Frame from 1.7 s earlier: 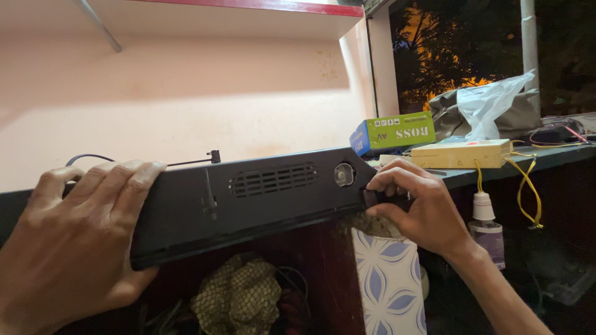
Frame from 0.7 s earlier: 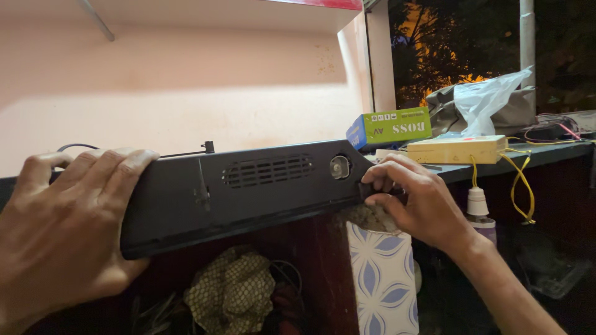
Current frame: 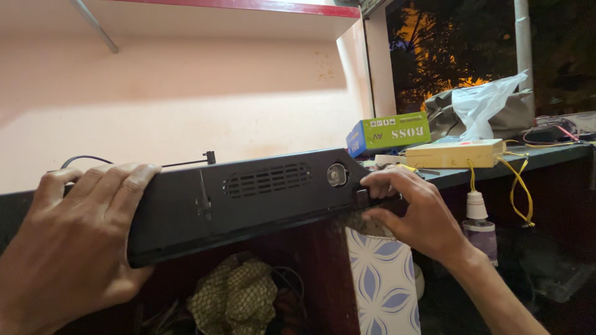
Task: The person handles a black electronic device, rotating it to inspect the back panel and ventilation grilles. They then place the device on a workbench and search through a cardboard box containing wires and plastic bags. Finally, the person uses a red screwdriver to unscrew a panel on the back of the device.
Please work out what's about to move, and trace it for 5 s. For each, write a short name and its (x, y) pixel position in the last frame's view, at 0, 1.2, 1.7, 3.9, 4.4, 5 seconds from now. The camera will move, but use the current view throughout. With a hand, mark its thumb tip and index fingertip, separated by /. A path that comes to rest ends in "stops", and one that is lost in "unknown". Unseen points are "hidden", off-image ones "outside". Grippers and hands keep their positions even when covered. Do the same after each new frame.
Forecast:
black flat-screen TV: (154, 210) (152, 213) (148, 218) (170, 214) (164, 216) (124, 230)
left hand: (151, 260)/(140, 167) (148, 257)/(134, 169) (104, 268)/(87, 177) outside outside (146, 273)/(132, 173)
right hand: (361, 218)/(364, 180) (361, 214)/(372, 164) (355, 221)/(367, 154) unknown

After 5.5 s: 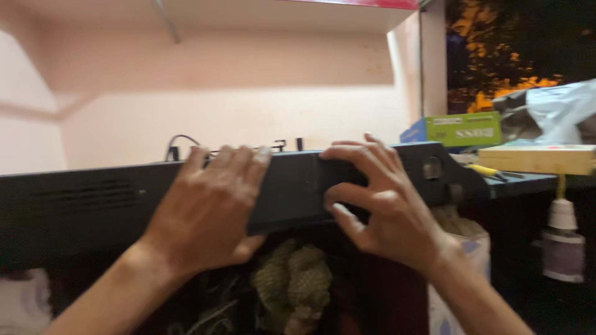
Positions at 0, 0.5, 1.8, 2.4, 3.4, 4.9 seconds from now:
black flat-screen TV: (214, 197) (246, 193) (252, 194) (271, 166) (231, 165) (235, 175)
left hand: (259, 235)/(257, 150) (257, 236)/(247, 153) (259, 228)/(252, 156) (280, 216)/(278, 177) (268, 259)/(258, 233) (148, 186)/(151, 161)
right hand: (334, 213)/(332, 202) (446, 213)/(455, 142) (462, 208)/(476, 167) (497, 216)/(491, 207) (375, 144)/(393, 137) unknown

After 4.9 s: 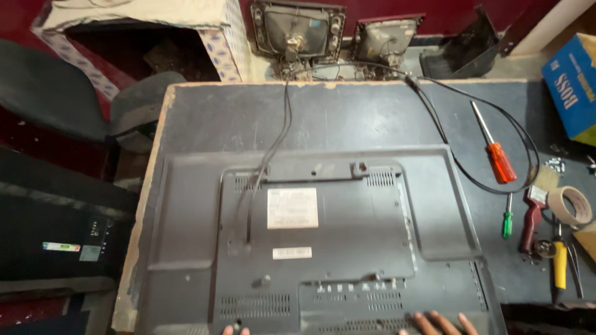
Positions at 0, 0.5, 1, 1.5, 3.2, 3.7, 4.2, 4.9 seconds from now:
black flat-screen TV: (312, 247) (316, 220) (312, 202) (323, 198) (390, 149) stops
green and blue BOSS cardboard box: (575, 88) (575, 88) (575, 88) (575, 88) (575, 88) (575, 88) outside (584, 137)
left hand: (255, 310)/(253, 302) (240, 306)/(261, 282) (286, 302)/(276, 251) (369, 283)/(340, 225) (343, 245)/(350, 222) unknown

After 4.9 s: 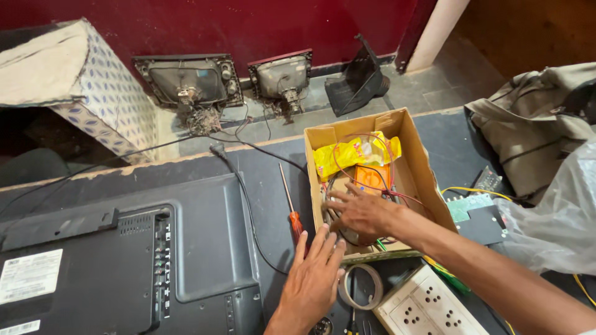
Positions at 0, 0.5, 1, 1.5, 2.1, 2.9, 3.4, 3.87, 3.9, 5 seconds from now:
green and blue BOSS cardboard box: (374, 186) (382, 185) (383, 186) (380, 184) (381, 185) (379, 187) (378, 187) (375, 186) (375, 186) (356, 197)
left hand: (338, 271)/(343, 239) (328, 265)/(334, 249) (354, 265)/(337, 246) (348, 262)/(338, 244) (346, 265)/(338, 249) (337, 265)/(335, 242) (333, 264)/(332, 239) (300, 269)/(293, 238) (293, 269)/(285, 239) outside/(265, 315)
right hand: (345, 225)/(325, 223) (399, 212)/(381, 208) (391, 222)/(382, 218) (367, 209)/(357, 200) (358, 213)/(351, 206) (331, 202)/(328, 199) (334, 174)/(329, 175) (320, 188)/(319, 186) (320, 189)/(319, 187) (342, 195)/(340, 192)

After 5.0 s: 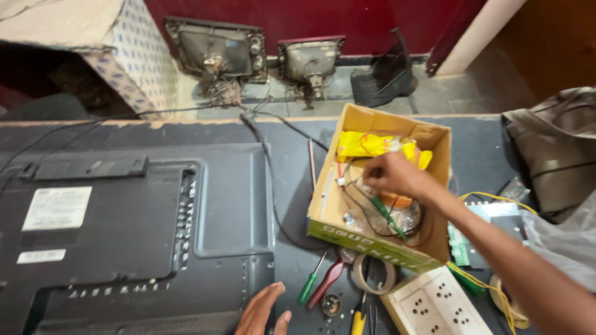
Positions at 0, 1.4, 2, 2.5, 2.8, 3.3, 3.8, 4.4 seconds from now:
green and blue BOSS cardboard box: (384, 188) (390, 182) (393, 174) stops
clear plastic bag of screws: (372, 216) (372, 216) (384, 192) (393, 193) (380, 184) (380, 170) (326, 158) (54, 195)
left hand: (284, 311)/(277, 287) (377, 228)/(372, 211) (377, 197)/(382, 184) (362, 194)/(377, 184) (360, 176)/(372, 166) (346, 153)/(352, 148) (308, 164)/(306, 144) (81, 230)/(133, 212)
right hand: (370, 184)/(368, 180) (399, 222)/(378, 186) (404, 200)/(394, 173) (422, 181)/(408, 166) (390, 204)/(380, 175) (412, 166)/(409, 151) (357, 161)/(359, 147) (131, 191)/(135, 179)

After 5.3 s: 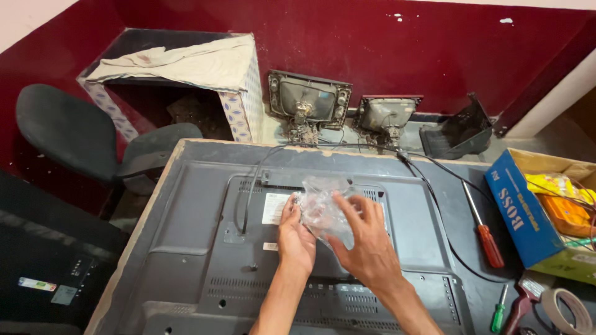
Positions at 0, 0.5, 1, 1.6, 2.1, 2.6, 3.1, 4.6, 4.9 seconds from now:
clear plastic bag of screws: (323, 209) (325, 211) (328, 219) (332, 213) (336, 219) (345, 217) (352, 217) (349, 225) (356, 224)
left hand: (296, 207)/(297, 193) (293, 205)/(299, 195) (304, 208)/(304, 195) (304, 207)/(307, 195) (304, 204)/(308, 200) (304, 199)/(304, 191) (342, 226)/(334, 216) (345, 265)/(350, 248) (339, 249)/(327, 229)
right hand: (335, 237)/(338, 208) (344, 219)/(336, 216) (346, 218)/(331, 206) (333, 219)/(336, 213) (354, 203)/(347, 202) (357, 212)/(355, 214) (361, 224)/(350, 215) (358, 257)/(358, 248) (362, 272)/(362, 264)

